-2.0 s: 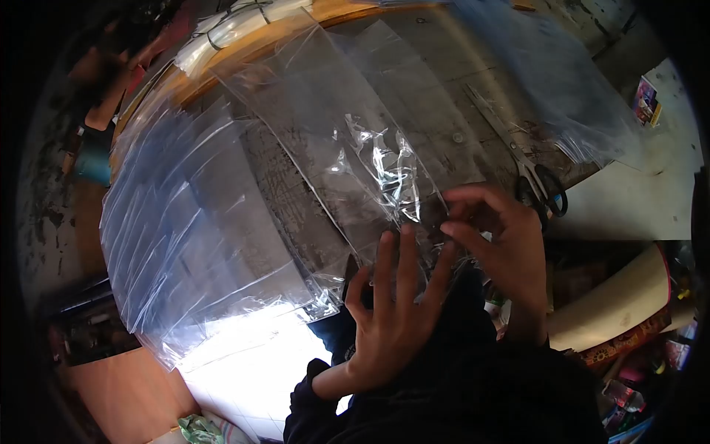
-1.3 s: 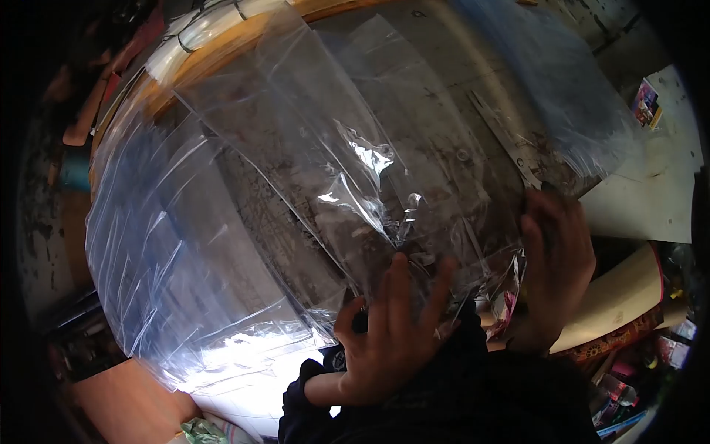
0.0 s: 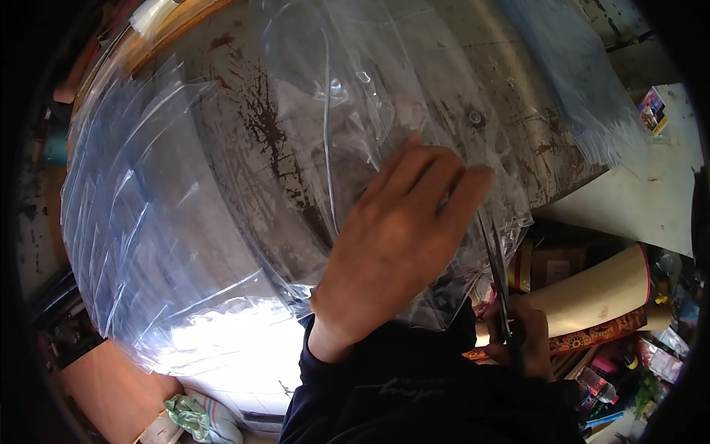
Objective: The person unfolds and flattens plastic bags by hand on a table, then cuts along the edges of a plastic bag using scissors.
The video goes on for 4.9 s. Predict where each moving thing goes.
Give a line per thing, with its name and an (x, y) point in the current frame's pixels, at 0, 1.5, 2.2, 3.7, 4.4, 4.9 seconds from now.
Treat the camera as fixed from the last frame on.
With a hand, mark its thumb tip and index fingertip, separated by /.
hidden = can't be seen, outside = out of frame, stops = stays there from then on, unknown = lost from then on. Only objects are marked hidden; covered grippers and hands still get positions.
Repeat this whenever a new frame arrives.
black-handled scissors: (500, 291) (490, 297) (478, 286) (476, 282) (554, 165) (545, 141)
clear plastic bag: (372, 155) (374, 165) (383, 174) (376, 172) (387, 168) (385, 161)
left hand: (451, 203)/(475, 182) (451, 307)/(445, 237) (445, 302)/(450, 247) (450, 297)/(454, 251) (407, 335)/(426, 276) (414, 330)/(428, 284)
right hand: (477, 356)/(489, 315) (472, 355)/(478, 316) (459, 340)/(462, 288) (457, 342)/(462, 278) (556, 212)/(572, 180) (538, 209)/(544, 181)

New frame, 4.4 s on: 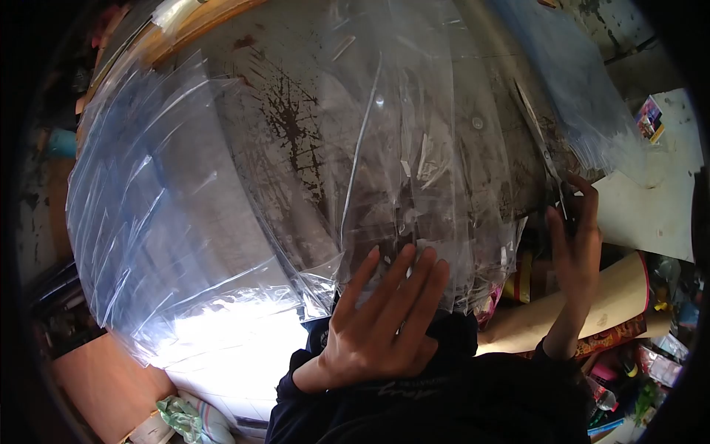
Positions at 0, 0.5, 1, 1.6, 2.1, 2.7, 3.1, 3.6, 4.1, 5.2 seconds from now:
black-handled scissors: (551, 169) (542, 144) stops
clear plastic bag: (399, 166) (398, 159) (396, 159) (401, 152) (403, 155) (400, 156) (403, 150) stops
left hand: (415, 326)/(434, 267) (422, 319)/(436, 275) (417, 323)/(435, 276) (434, 277)/(427, 238) (435, 282)/(430, 239) (437, 275)/(431, 239) (433, 277)/(435, 238) (436, 274)/(431, 240) (431, 274)/(429, 239) (437, 269)/(429, 239)
right hand: (554, 213)/(569, 183) (537, 206)/(541, 179) (468, 275)/(463, 261) (472, 269)/(462, 252) (484, 240)/(481, 224) (469, 272)/(465, 251) (535, 118)/(545, 106) (476, 264)/(465, 250) (471, 270)/(466, 253) (472, 242)/(490, 227)

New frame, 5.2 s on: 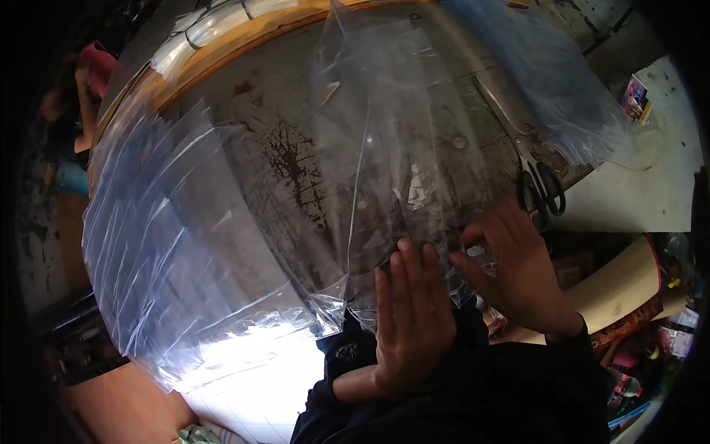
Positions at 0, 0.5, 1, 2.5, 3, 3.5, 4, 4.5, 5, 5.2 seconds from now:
black-handled scissors: (522, 150) (522, 150) (522, 150) (521, 280) (494, 269) (492, 269) (489, 266) (483, 250) (482, 267) (476, 266)
clear plastic bag: (388, 178) (383, 178) (352, 172) (387, 165) (382, 164) (383, 167) (380, 156) (366, 153) (353, 164) (352, 167)
left hand: (433, 280)/(423, 253) (455, 301)/(419, 261) (398, 358)/(387, 290) (456, 184)/(449, 177) (461, 174)/(452, 169) (458, 172)/(451, 171) (427, 236)/(436, 192) (430, 235)/(429, 179) (411, 169)/(423, 164) (422, 171)/(416, 171)
right hand: (462, 252)/(476, 236) (451, 254)/(457, 246) (460, 222)/(464, 217) (504, 340)/(513, 302) (482, 334)/(500, 303) (477, 332)/(493, 300) (475, 329)/(489, 298) (472, 312)/(483, 282) (475, 342)/(485, 305) (469, 342)/(481, 303)

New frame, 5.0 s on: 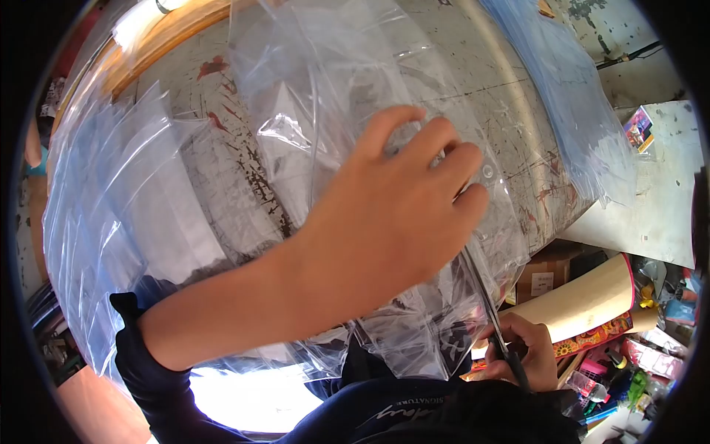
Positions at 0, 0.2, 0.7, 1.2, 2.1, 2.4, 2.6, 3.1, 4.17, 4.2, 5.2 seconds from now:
black-handled scissors: (489, 309) (487, 313) (482, 314) (480, 307) (499, 308) (503, 310) (507, 302) stops
clear plastic bag: (361, 189) (359, 193) (360, 195) (361, 194) (374, 208) stops
left hand: (436, 204)/(453, 202) (450, 209)/(445, 212) (459, 205)/(460, 196) (461, 199)/(460, 186) (449, 244)/(451, 223) (445, 241)/(452, 204) stops
right hand: (473, 379)/(482, 338) (470, 384)/(481, 340) (462, 386)/(472, 345) (463, 384)/(473, 342) (479, 379)/(485, 336) (485, 382)/(491, 337) (489, 380)/(496, 332) (495, 387)/(502, 328) (493, 393)/(504, 329) (492, 393)/(504, 329) (494, 386)/(505, 328)

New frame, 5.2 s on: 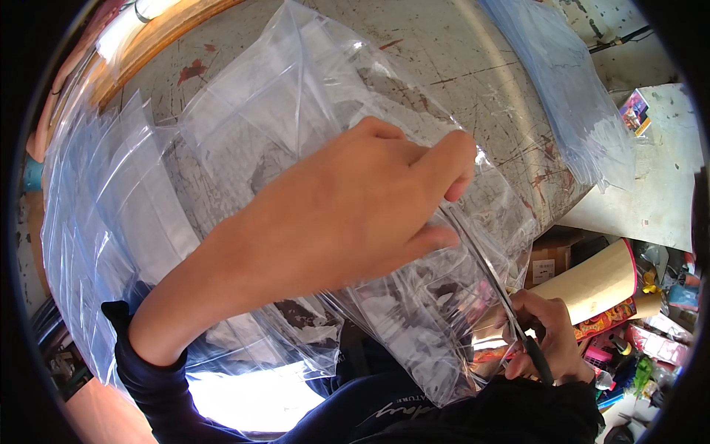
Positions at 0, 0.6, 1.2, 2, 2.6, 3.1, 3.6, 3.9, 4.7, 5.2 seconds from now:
black-handled scissors: (503, 296) (504, 297) (502, 295) (501, 294) (565, 283) (515, 119) (521, 125) stops
clear plastic bag: (355, 205) (355, 205) (356, 203) (358, 202) (360, 204) (395, 213) (375, 217) (403, 257) (406, 235) (399, 232)
left hand: (433, 239)/(439, 195) (446, 241)/(464, 165) (445, 247)/(461, 159) (449, 249)/(461, 157) (450, 256)/(448, 168) (476, 299)/(474, 281) (451, 281)/(469, 286) (343, 64)/(354, 29) unknown
right hand: (493, 382)/(504, 321) (489, 385)/(504, 321) (488, 382)/(504, 318) (486, 379)/(502, 314) (539, 349)/(556, 283) (528, 180)/(545, 136) (462, 326)/(472, 307) (454, 347)/(456, 338) (474, 258)/(483, 249) (485, 242)/(476, 251)

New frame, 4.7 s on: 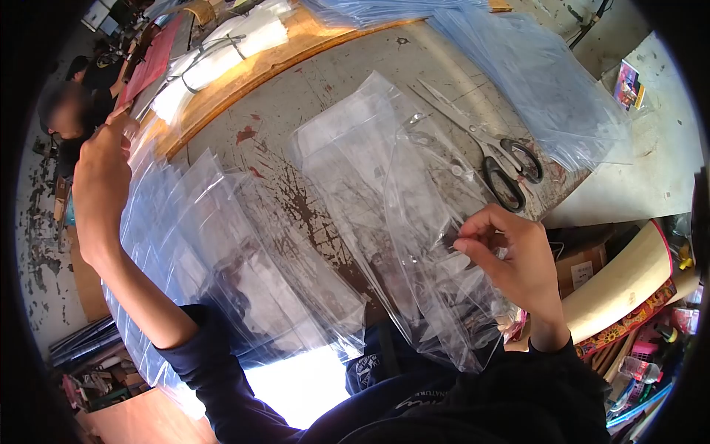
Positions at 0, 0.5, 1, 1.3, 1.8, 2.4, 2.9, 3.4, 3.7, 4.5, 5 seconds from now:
black-handled scissors: (479, 135) (479, 135) (479, 135) (479, 135) (558, 198) (515, 314) (511, 312) (510, 312) (509, 311) (512, 309) (501, 300)
left hand: (113, 148)/(125, 132) (170, 106)/(172, 93) (432, 284)/(460, 269) (441, 269)/(445, 255) (455, 256)/(442, 251) (457, 244)/(444, 243) (457, 244)/(445, 243) (459, 242)/(444, 243) (458, 242)/(443, 243) (458, 233)/(446, 241) (445, 229)/(462, 198)
right hand: (460, 244)/(467, 237) (467, 231)/(463, 240) (486, 216)/(481, 206) (507, 171)/(503, 142) (577, 258)/(545, 213) (498, 360)/(524, 324) (502, 362)/(515, 330) (503, 366)/(510, 331) (500, 365)/(510, 329) (503, 369)/(511, 331) (498, 365)/(504, 328)

